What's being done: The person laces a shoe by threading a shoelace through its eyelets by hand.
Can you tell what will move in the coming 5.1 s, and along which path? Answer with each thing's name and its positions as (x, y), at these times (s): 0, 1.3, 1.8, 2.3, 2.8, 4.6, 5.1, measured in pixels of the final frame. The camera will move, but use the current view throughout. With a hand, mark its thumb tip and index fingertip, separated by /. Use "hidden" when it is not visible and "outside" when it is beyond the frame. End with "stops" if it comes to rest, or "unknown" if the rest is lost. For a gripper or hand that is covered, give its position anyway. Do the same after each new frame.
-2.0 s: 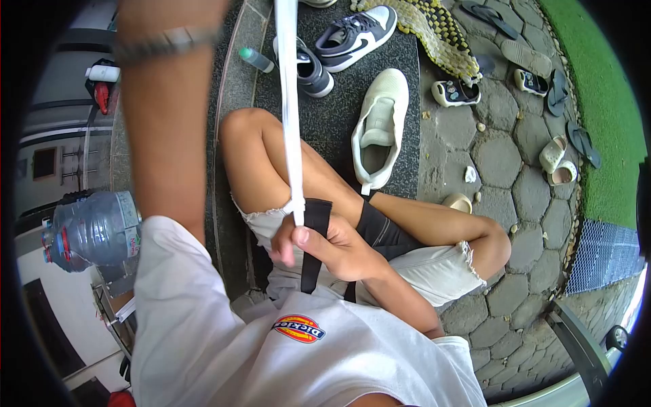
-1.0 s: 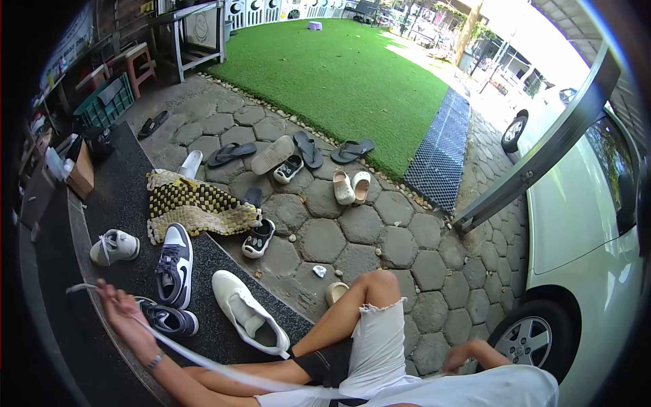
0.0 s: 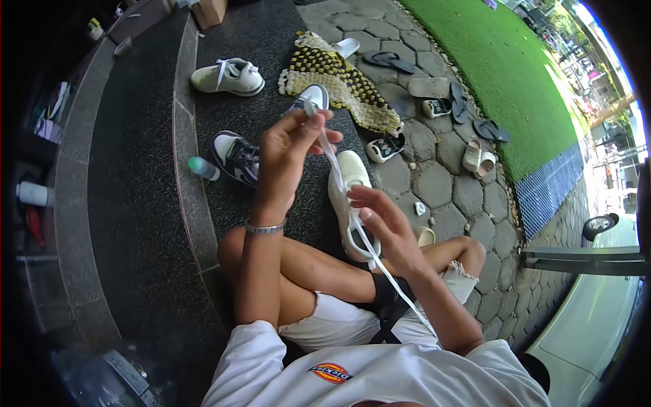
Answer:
white shoelace: (368, 244) (398, 197) (471, 259) (448, 206) (459, 119) (464, 138) (473, 126)
left hand: (317, 117)/(329, 117) (173, 170)/(165, 166) (459, 237)/(449, 210) (422, 223)/(417, 217) (274, 197)/(279, 191) (280, 196)/(281, 195) unknown
right hand: (360, 210)/(352, 197) (589, 227)/(586, 223) (562, 166)/(547, 188) (591, 104)/(588, 123) (596, 83)/(592, 79) unknown

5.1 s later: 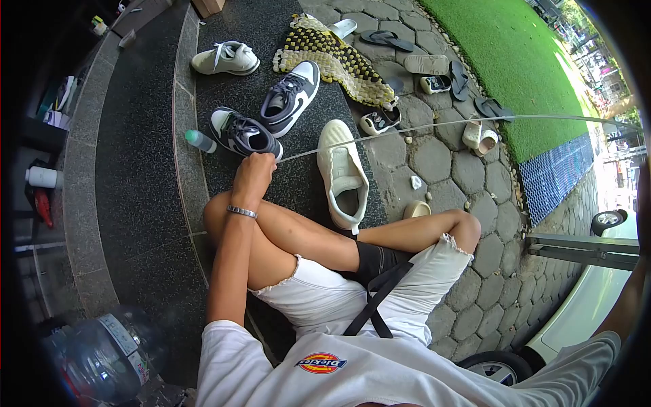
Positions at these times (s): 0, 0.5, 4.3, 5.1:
white shoelace: (446, 81) (454, 69) (280, 109) (288, 112)
white sneaker with heel tab: (343, 174) (343, 174) (332, 164) (346, 156)

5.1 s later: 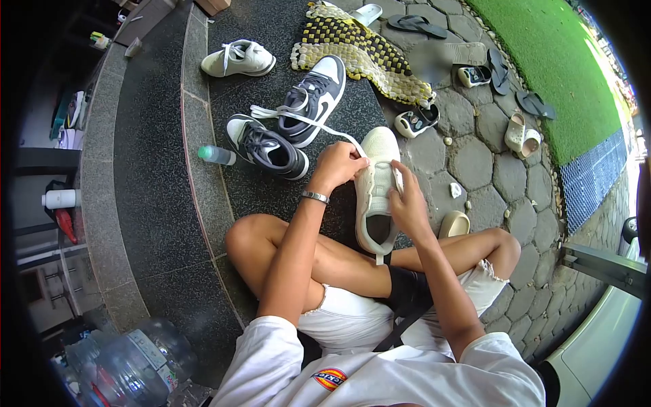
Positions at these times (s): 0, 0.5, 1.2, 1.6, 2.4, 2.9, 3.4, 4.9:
white shoelace: (310, 122) (315, 123) (314, 122) (314, 124) (302, 122) (301, 121) (308, 124) (328, 120)
left hand: (368, 161)/(361, 163) (369, 162)/(362, 164) (369, 163)/(361, 165) (371, 176)/(356, 168) (358, 173)/(356, 172) (366, 175)/(359, 177) (370, 170)/(361, 173) (360, 129)/(383, 142)
right hand: (395, 191)/(396, 163) (396, 191)/(397, 163) (395, 191)/(397, 163) (387, 190)/(391, 163) (365, 170)/(366, 162) (384, 170)/(385, 166) (379, 172)/(382, 166) (427, 223)/(432, 201)

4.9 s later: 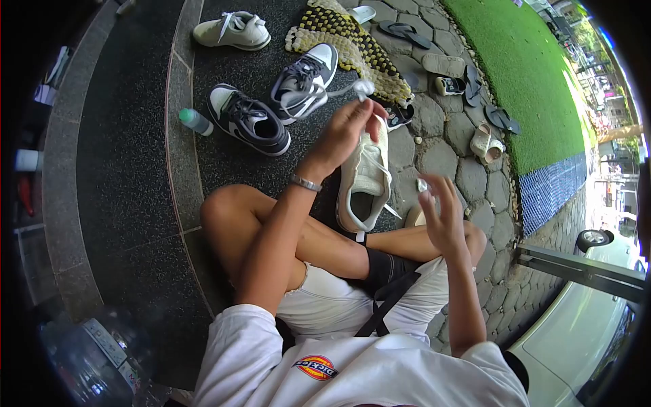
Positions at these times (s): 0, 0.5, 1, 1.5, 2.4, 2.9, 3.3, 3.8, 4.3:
white shoelace: (341, 92) (396, 129) (452, 108) (455, 139) (434, 140) (369, 124) (362, 115) (340, 113) (344, 113)
left hand: (371, 104)/(386, 120) (383, 129)/(376, 140) (359, 111)/(359, 120) (352, 111)/(345, 113) (318, 89)/(348, 103) (278, 91)/(315, 107) (324, 107)/(317, 123) (362, 142)/(355, 146) (373, 148)/(366, 144)
right hand: (417, 198)/(422, 179) (412, 135)/(414, 133) (578, 135)/(578, 126) (582, 201)/(581, 196) (553, 211)/(553, 219) (468, 124)/(454, 137) (412, 137)/(404, 137) (376, 139)/(377, 138) (386, 142)/(391, 138)

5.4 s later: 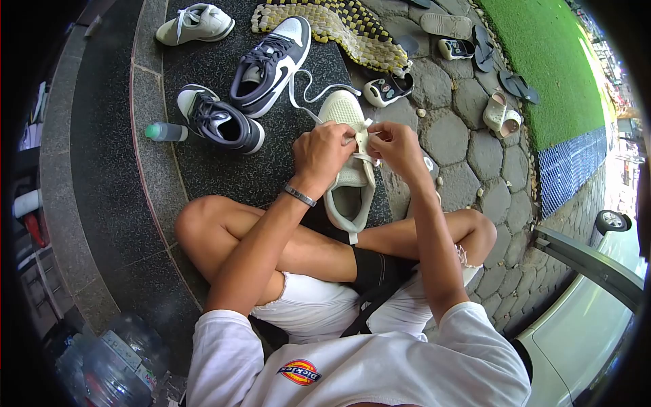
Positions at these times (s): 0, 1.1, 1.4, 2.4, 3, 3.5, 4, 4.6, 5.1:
left hand: (355, 143)/(350, 135) (362, 143)/(354, 132) (364, 142)/(355, 134) (360, 145)/(357, 138) (351, 135)/(348, 135) (368, 142)/(362, 137) (365, 138)/(360, 135) (352, 140)/(346, 138) (314, 201)/(304, 204)
right hand: (367, 140)/(371, 132) (370, 136)/(372, 130) (371, 136)/(367, 131) (369, 142)/(378, 141) (366, 138)/(368, 140) (375, 142)/(376, 144) (374, 140)/(375, 146) (360, 137)/(365, 139) (363, 137)/(368, 138)

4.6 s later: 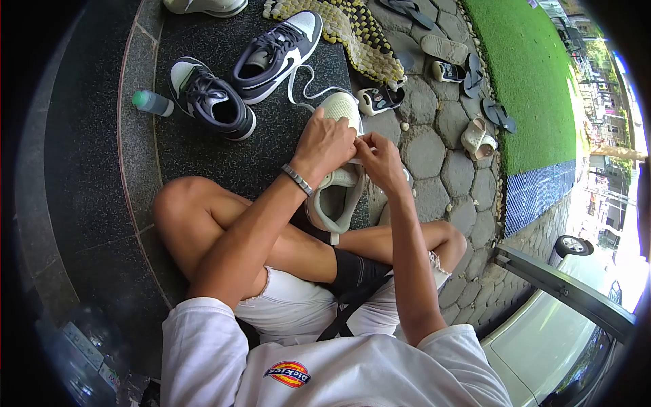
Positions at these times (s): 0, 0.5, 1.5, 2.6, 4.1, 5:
white shoelace: (310, 96) (311, 99) (309, 103) (342, 248) (328, 227) (365, 233)
left hand: (349, 142)/(342, 139) (316, 198)/(305, 199) (341, 148)/(330, 139) (332, 278)/(311, 272) (331, 141)/(342, 121) (337, 139)/(339, 125)
right hand: (357, 141)/(359, 144) (358, 142)/(361, 143) (338, 145)/(356, 137) (345, 154)/(349, 155) (327, 170)/(339, 180) (384, 304)/(389, 305)

